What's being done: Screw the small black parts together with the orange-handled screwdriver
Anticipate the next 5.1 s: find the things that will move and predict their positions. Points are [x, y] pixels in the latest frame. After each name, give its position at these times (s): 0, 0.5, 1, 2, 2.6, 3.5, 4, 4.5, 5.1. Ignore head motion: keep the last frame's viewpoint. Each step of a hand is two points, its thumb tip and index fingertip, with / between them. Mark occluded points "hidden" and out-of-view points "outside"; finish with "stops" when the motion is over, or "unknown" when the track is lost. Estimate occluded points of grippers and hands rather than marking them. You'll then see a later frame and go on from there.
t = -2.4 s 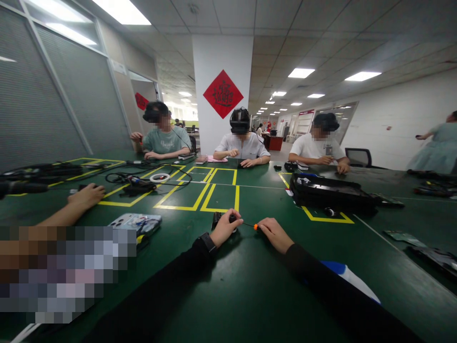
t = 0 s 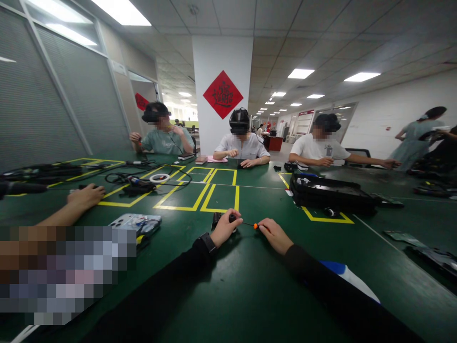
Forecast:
right hand: [261, 226]/[257, 227] [261, 227]/[257, 229] [262, 228]/[258, 228] [260, 230]/[258, 226] [259, 231]/[258, 225] [261, 229]/[258, 226] [262, 229]/[259, 227] [264, 228]/[261, 226] [264, 233]/[266, 233]

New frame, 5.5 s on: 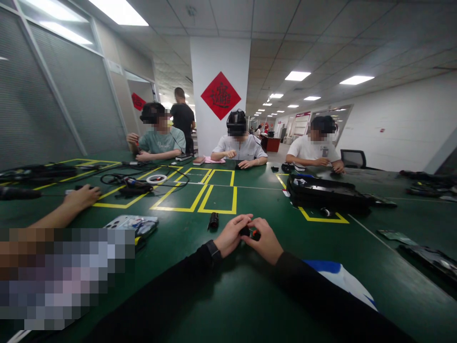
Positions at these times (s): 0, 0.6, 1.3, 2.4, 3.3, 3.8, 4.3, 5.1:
orange-handled screwdriver: [255, 233] [261, 241] stops
small black plastic part: [245, 232] [281, 213] [346, 226] [352, 221] stops
left hand: [248, 219]/[253, 219] [254, 240]/[254, 238] [255, 243]/[254, 242] [256, 239]/[254, 237] [246, 219]/[247, 234] [247, 234]/[253, 232] stops
right hand: [244, 237]/[247, 229] [274, 215]/[279, 208] [342, 229]/[343, 221] [350, 222]/[357, 217] [251, 222]/[251, 222] [367, 220]/[366, 220] [359, 223]/[359, 223] [356, 223]/[358, 223]

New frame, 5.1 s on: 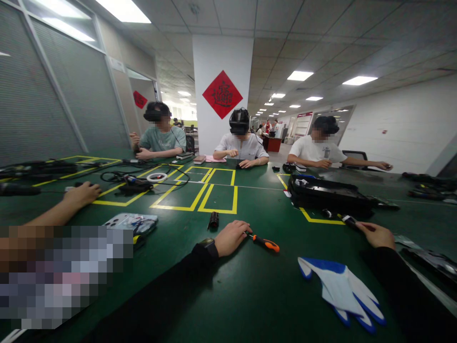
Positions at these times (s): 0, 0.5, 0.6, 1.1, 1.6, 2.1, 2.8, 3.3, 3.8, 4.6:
orange-handled screwdriver: [262, 242] [262, 242] [262, 242] [262, 242] [254, 229] [259, 223] [289, 206] [252, 219] [255, 226] [255, 229]
small black plastic part: [214, 222] [214, 222] [214, 222] [225, 223] [236, 225] [247, 226] [248, 210] [230, 217] stops
left hand: [247, 235]/[253, 233] [247, 235]/[253, 233] [247, 235]/[253, 233] [221, 201]/[216, 200] [226, 213]/[216, 223] [252, 217]/[244, 226] [254, 200]/[251, 204] [229, 203]/[236, 209] [231, 207]/[237, 213] [243, 222]/[240, 219]
right hand: [358, 225]/[360, 225] [361, 221]/[361, 226] [361, 222]/[361, 226] [365, 204]/[370, 198] [257, 233]/[259, 233] [247, 235]/[253, 229] [286, 204]/[286, 213] [257, 221]/[254, 221] [258, 230]/[257, 227] [256, 234]/[256, 228]

